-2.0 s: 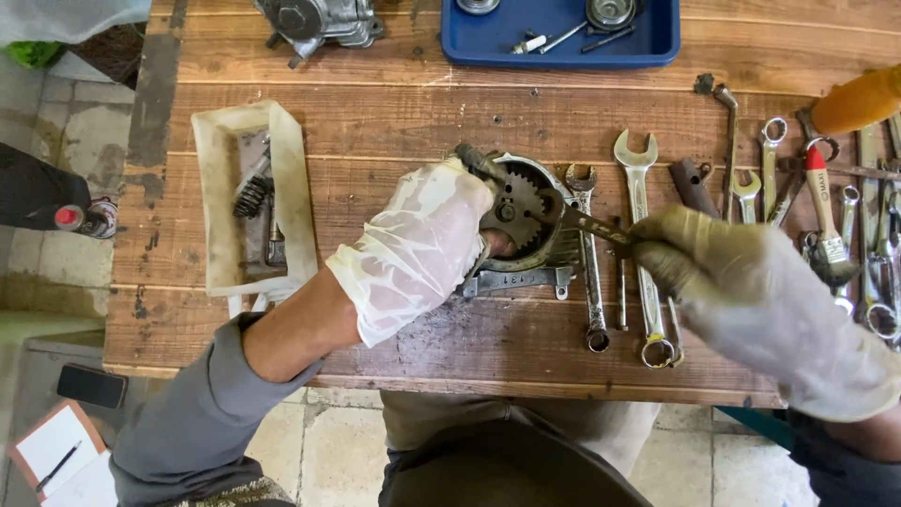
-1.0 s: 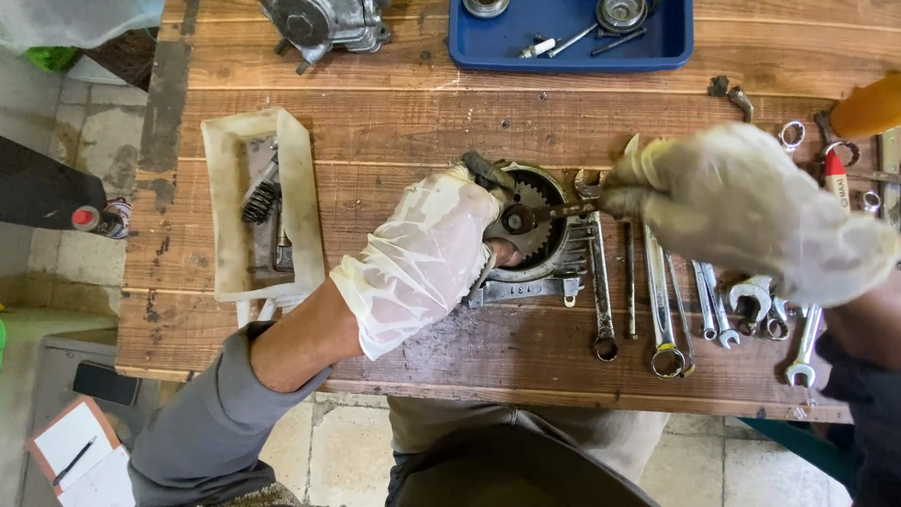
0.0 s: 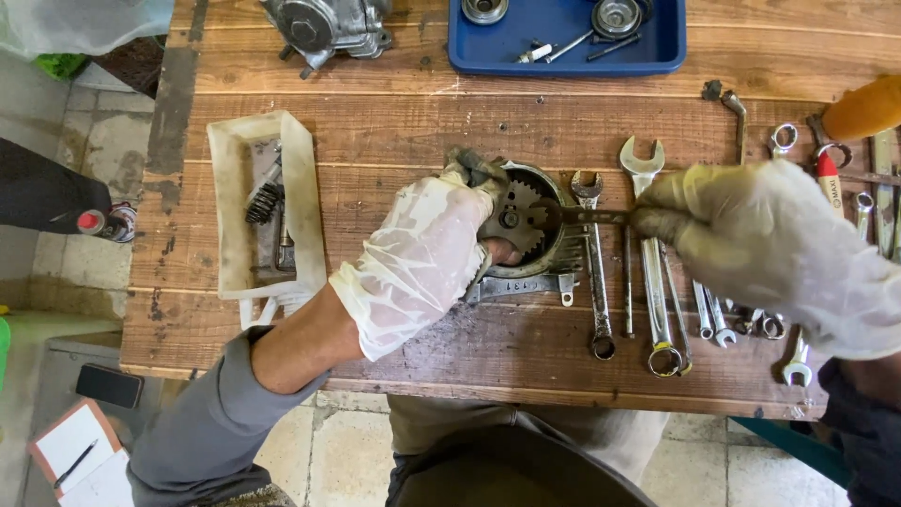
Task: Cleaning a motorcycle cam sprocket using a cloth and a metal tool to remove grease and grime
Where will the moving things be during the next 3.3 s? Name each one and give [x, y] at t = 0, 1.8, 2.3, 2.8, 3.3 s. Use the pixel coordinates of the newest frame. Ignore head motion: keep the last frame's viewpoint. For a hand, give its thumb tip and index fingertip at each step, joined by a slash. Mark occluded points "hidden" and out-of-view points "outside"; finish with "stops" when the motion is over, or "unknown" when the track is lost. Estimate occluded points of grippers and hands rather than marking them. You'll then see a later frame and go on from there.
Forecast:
dark open-end wrench: [608, 217] [620, 168] [750, 232] [679, 212] [700, 223]
left hand: [496, 256]/[491, 209] [507, 254]/[469, 255] [490, 247]/[480, 238] [481, 256]/[473, 244] [471, 248]/[475, 242]
right hand: [647, 226]/[647, 234] [656, 191]/[637, 185] [599, 225]/[595, 198] [570, 210]/[578, 188] [563, 217]/[564, 189]

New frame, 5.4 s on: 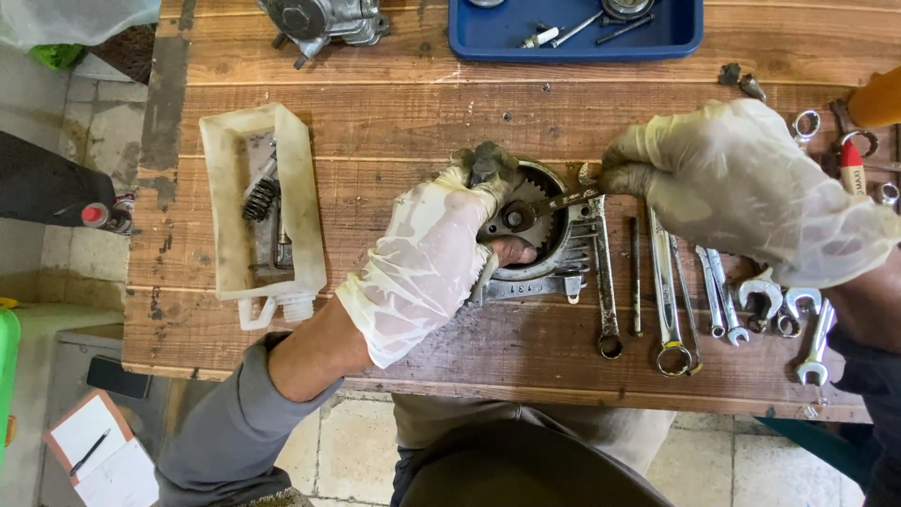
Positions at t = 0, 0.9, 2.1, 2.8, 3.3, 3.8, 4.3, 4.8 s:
dark open-end wrench: [584, 196] [619, 188] [711, 252] [573, 229] [609, 195] [683, 186] [651, 207] [676, 180]
left hand: [484, 232]/[478, 227] [522, 252]/[510, 217] [532, 239]/[473, 126] [495, 234]/[469, 245] [463, 236]/[460, 242] [472, 248]/[478, 246] [445, 244]/[449, 255] [459, 245]/[466, 260]
right hand: [607, 181]/[606, 174] [660, 190]/[638, 166] [652, 276]/[620, 226] [566, 238]/[544, 182] [570, 229]/[553, 168] [593, 210]/[581, 178] [555, 204]/[548, 186] [563, 191]/[583, 165]

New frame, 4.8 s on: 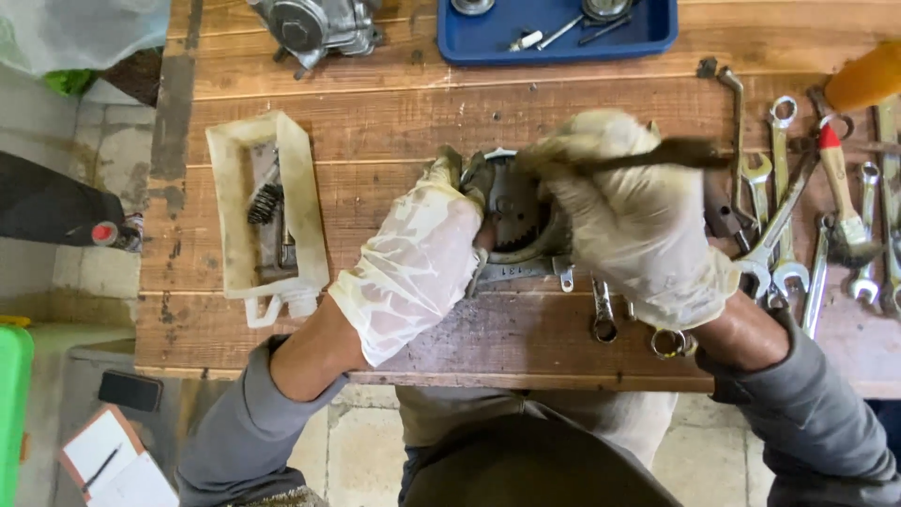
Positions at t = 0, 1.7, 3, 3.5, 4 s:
dark open-end wrench: [641, 161] [775, 342] [556, 231] [545, 200] [525, 159]
cylinder head with cam sprocket: [512, 223] [512, 207] [498, 204] stops
left hand: [449, 237]/[456, 251] [475, 200]/[476, 147] [477, 163]/[500, 126] [481, 157]/[501, 130] [487, 159]/[503, 127]
right hand: [541, 178]/[555, 150] [754, 341]/[721, 336] [637, 243]/[563, 217] [641, 171]/[546, 176] [539, 141]/[568, 117]

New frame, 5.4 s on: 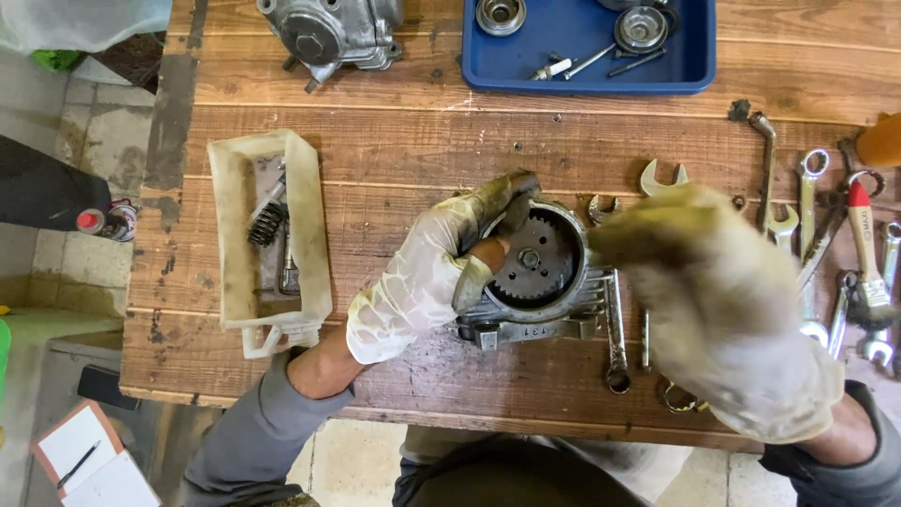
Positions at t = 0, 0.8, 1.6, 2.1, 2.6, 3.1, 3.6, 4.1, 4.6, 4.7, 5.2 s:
dark open-end wrench: hidden [531, 297] [529, 290] [516, 302] [545, 295] [551, 291] [541, 305] [526, 320] stops
cylinder head with cam sprocket: [532, 273] [508, 282] [507, 282] [512, 278] [517, 277] [507, 282] stops
left hand: [495, 245]/[530, 177] [500, 245]/[529, 186] [494, 249]/[528, 183] [501, 245]/[526, 182] [499, 246]/[517, 214] [490, 251]/[520, 191] [500, 244]/[522, 187] stops
right hand: [619, 252]/[608, 233] [563, 279]/[518, 237] [555, 281]/[514, 239] [519, 283]/[516, 235] [523, 215]/[539, 201] [549, 295]/[532, 233] [533, 276]/[521, 235] [537, 270]/[511, 245] [551, 295]/[512, 248] [535, 287]/[514, 244] [533, 292]/[510, 247]

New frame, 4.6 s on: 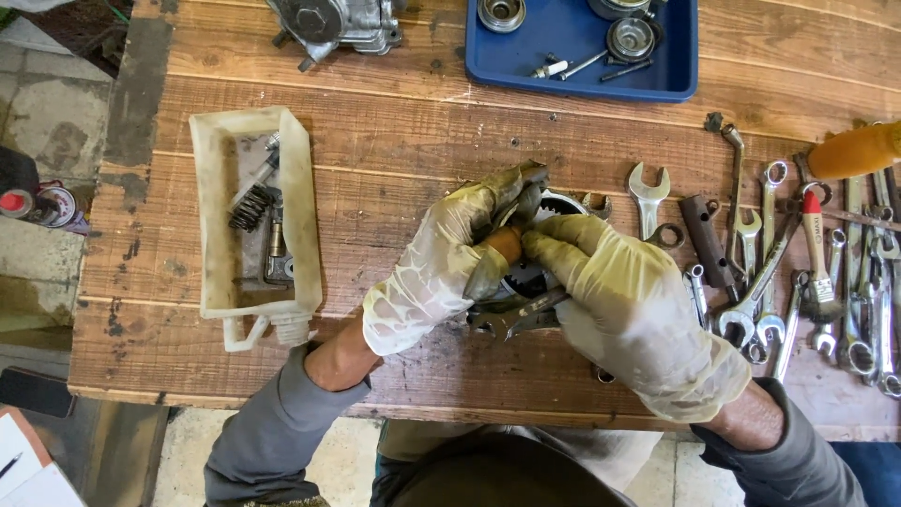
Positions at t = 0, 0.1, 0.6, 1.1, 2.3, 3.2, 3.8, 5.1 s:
dark open-end wrench: [542, 303] [542, 301] [544, 302] [542, 302] [545, 295] [540, 301] [539, 277] [541, 302]
right hand: [569, 280]/[536, 233] [554, 273]/[539, 230] [554, 277]/[536, 232] [570, 279]/[533, 235] [540, 271]/[543, 219] [568, 273]/[533, 230] [545, 270]/[539, 210] [583, 277]/[534, 232]

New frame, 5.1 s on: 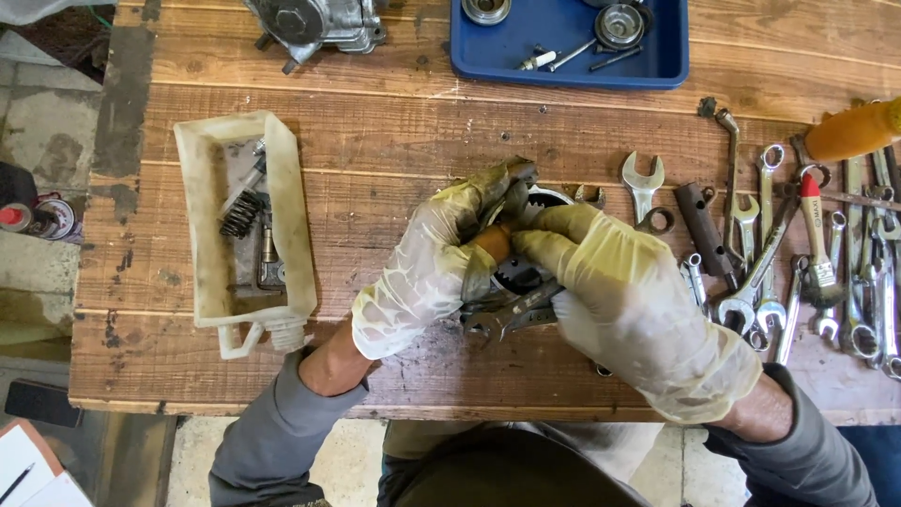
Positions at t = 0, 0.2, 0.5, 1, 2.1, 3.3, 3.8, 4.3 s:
dark open-end wrench: [532, 300] [562, 290] [707, 240] [715, 215] [784, 230] [637, 227] [699, 241] [620, 283]
cylinder head with cam sprocket: [524, 262] [525, 261] [534, 257] [541, 256] [545, 258] [554, 244] [547, 234] [537, 240]
left hand: [508, 234]/[535, 165] [516, 228]/[529, 166] [502, 231]/[527, 166] [514, 219]/[538, 175] [509, 226]/[544, 170] [545, 235]/[524, 122] [522, 241]/[530, 136] [511, 232]/[544, 150]
right hand: [575, 272]/[523, 229] [562, 256]/[543, 221] [643, 244]/[635, 210] [669, 245]/[654, 217] [656, 242]/[621, 222] [620, 228]/[639, 207] [641, 249]/[648, 208] [565, 273]/[557, 210]

